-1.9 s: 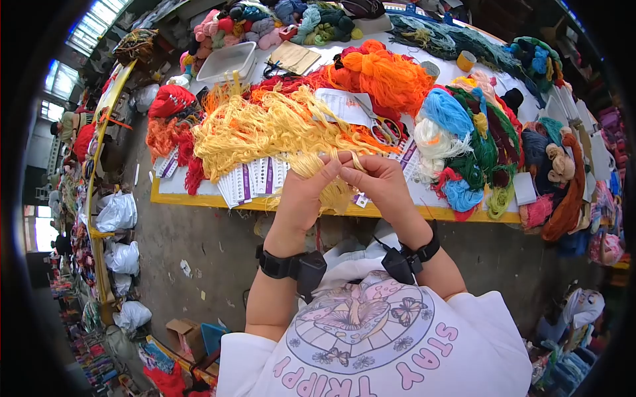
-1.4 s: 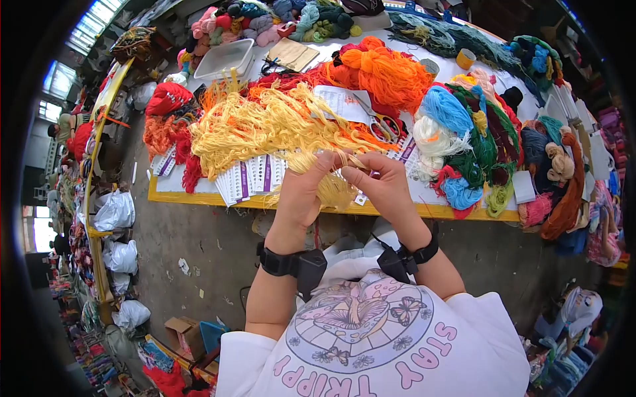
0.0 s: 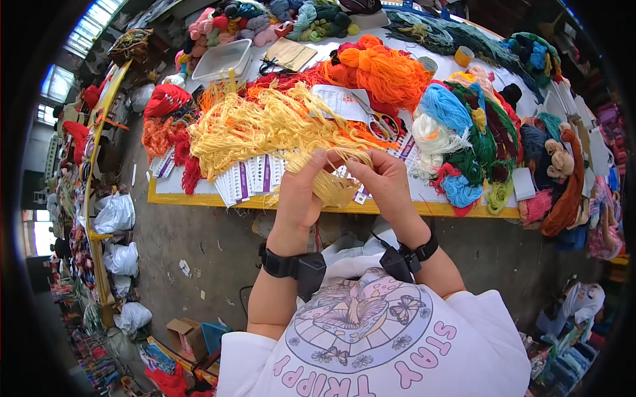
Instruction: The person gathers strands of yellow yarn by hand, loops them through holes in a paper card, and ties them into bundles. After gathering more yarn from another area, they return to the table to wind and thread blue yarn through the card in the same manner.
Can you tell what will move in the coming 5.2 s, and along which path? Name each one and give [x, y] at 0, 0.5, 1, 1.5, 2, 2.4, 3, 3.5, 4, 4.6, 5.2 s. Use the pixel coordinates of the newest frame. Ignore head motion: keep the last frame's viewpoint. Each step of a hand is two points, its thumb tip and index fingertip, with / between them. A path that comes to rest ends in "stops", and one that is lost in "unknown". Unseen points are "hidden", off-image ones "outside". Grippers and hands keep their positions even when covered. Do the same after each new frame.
thick hank of yellow yarn: [325, 177] [329, 180] [328, 180] [329, 176] [318, 154] [321, 120] [319, 135] [353, 137] [330, 145] [312, 146] [329, 150]
left hand: [318, 152]/[332, 149] [313, 147]/[346, 153] [306, 146]/[340, 151] [322, 148]/[343, 150] [254, 133]/[260, 127] [227, 101]/[228, 106] [306, 139]/[312, 145] [368, 138]/[364, 143] [272, 135]/[284, 136] [298, 152]/[301, 160] [311, 146]/[310, 153]
right hand: [351, 165]/[348, 165] [341, 175]/[339, 163] [358, 172]/[344, 165] [343, 165]/[339, 164] [438, 138]/[427, 129] [485, 176]/[484, 181] [438, 159]/[438, 160] [455, 162]/[452, 161] [489, 185]/[486, 183] [443, 178]/[439, 182] [459, 188]/[455, 187]

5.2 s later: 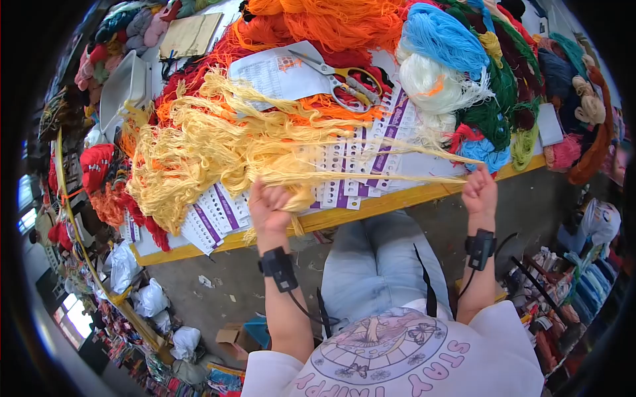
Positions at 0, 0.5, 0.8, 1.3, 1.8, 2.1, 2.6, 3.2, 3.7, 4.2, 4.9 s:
thick hank of yellow yarn: [283, 174] [247, 200] [248, 188] [313, 178] [266, 205] [277, 222] [266, 189] [307, 180] [299, 190] [268, 193] [267, 195]
left hand: [256, 176]/[259, 189] [145, 214]/[155, 212] [278, 198]/[280, 194] [332, 183]/[330, 184] [192, 223]/[213, 216] [157, 216]/[169, 207] [295, 187]/[294, 181] [319, 191]/[323, 193] [273, 190]/[292, 191] [185, 222]/[198, 215] [150, 225]/[154, 221]
right hand: [486, 164]/[481, 165] [511, 136]/[507, 138] [457, 152]/[453, 156] [349, 189]/[348, 188] [451, 161]/[452, 157] [515, 141]/[506, 144] [402, 161]/[402, 165] [416, 151]/[415, 141] [381, 160]/[380, 154] [492, 125]/[481, 114] [502, 123]/[494, 115]

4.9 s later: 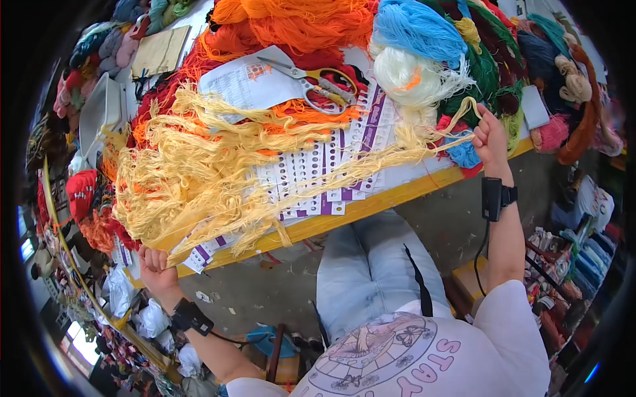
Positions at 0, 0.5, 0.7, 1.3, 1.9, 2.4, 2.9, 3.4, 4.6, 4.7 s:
thick hank of yellow yarn: [243, 213] [226, 280] [220, 387] outside outside hidden hidden outside outside outside
left hand: [136, 251]/[140, 248] [160, 288]/[172, 278] [127, 324]/[130, 309] outside unknown
right hand: [485, 111]/[477, 103] [571, 131]/[554, 105] unknown

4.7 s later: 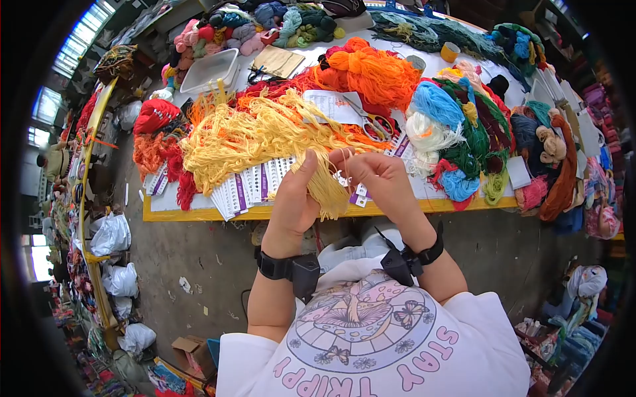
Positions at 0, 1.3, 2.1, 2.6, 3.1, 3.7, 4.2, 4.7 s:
thick hank of yellow yarn: [326, 186] [314, 175] [319, 176] [324, 177] [320, 174] [324, 175] [322, 178] [326, 184]
left hand: [305, 149]/[342, 152] [310, 153]/[325, 150] [321, 157]/[331, 152] [306, 146]/[335, 146] [310, 149]/[329, 147] [319, 153]/[336, 150] [323, 158]/[329, 151] [316, 157]/[331, 157]
right hand: [346, 166]/[341, 172] [335, 167]/[335, 159] [360, 146]/[354, 153] [337, 162]/[336, 161] [356, 140]/[350, 149] [345, 158]/[338, 157] [351, 157]/[343, 159] [348, 159]/[340, 165]

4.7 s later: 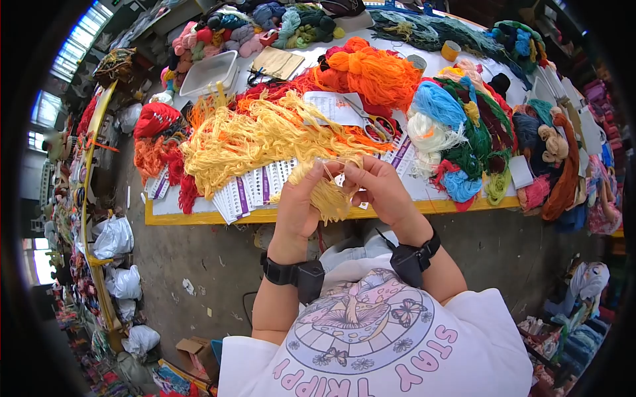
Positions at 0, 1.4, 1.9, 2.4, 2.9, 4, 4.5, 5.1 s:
thick hank of yellow yarn: [327, 192] [329, 187] [325, 187] [318, 179] [296, 171] [218, 190] [316, 120] [326, 153]
thin bunch of yellow yarn strands: hidden hidden hidden hidden [384, 154] [514, 234] [465, 172] [432, 165]
left hand: [316, 165]/[332, 164] [325, 164]/[340, 158] [318, 163]/[336, 157] [321, 166]/[323, 160] [233, 168]/[240, 163] [120, 145]/[121, 149] [328, 131]/[337, 145] [321, 165]/[320, 170]
right hand: [348, 167]/[341, 172] [340, 175]/[337, 174] [342, 174]/[338, 169] [337, 173]/[334, 173] [430, 135]/[417, 140] [569, 238]/[567, 241] [435, 179]/[433, 187] [493, 159]/[493, 168]

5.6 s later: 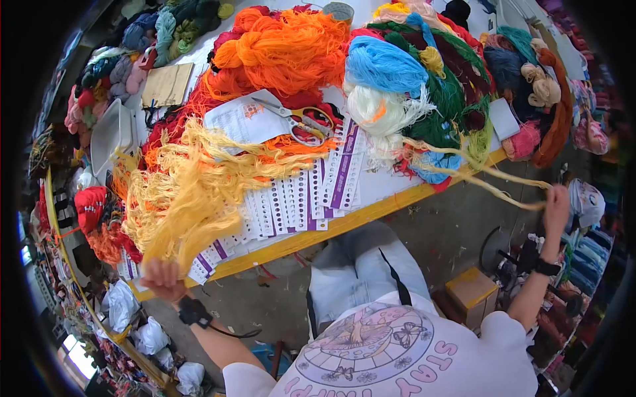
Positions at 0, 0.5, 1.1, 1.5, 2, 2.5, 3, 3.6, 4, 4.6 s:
thick hank of yellow yarn: [189, 223] [285, 174] [287, 168] [289, 169] [290, 169] [289, 165] [294, 162] [296, 164] [236, 168] [290, 161]
thin bunch of yellow yarn strands: [482, 174] [405, 160] [404, 161] [405, 161] [408, 162] [401, 158] [405, 154] [402, 152] [305, 148] [325, 150]
left hand: [141, 279]/[153, 278] [344, 165]/[342, 164] [329, 156]/[327, 156] [334, 156]/[334, 156] [337, 156]/[336, 152] [323, 157]/[318, 153] [338, 157]/[336, 157] [347, 169]/[343, 167] [210, 154]/[216, 149] [324, 157]/[322, 150]
right hand: [553, 188]/[551, 191] [348, 157]/[341, 165] [343, 152]/[343, 151] [347, 154]/[349, 152] [350, 152]/[349, 152] [352, 150]/[347, 149] [348, 159]/[354, 154] [342, 157]/[340, 150] [347, 148]/[344, 147] [340, 153]/[341, 145]

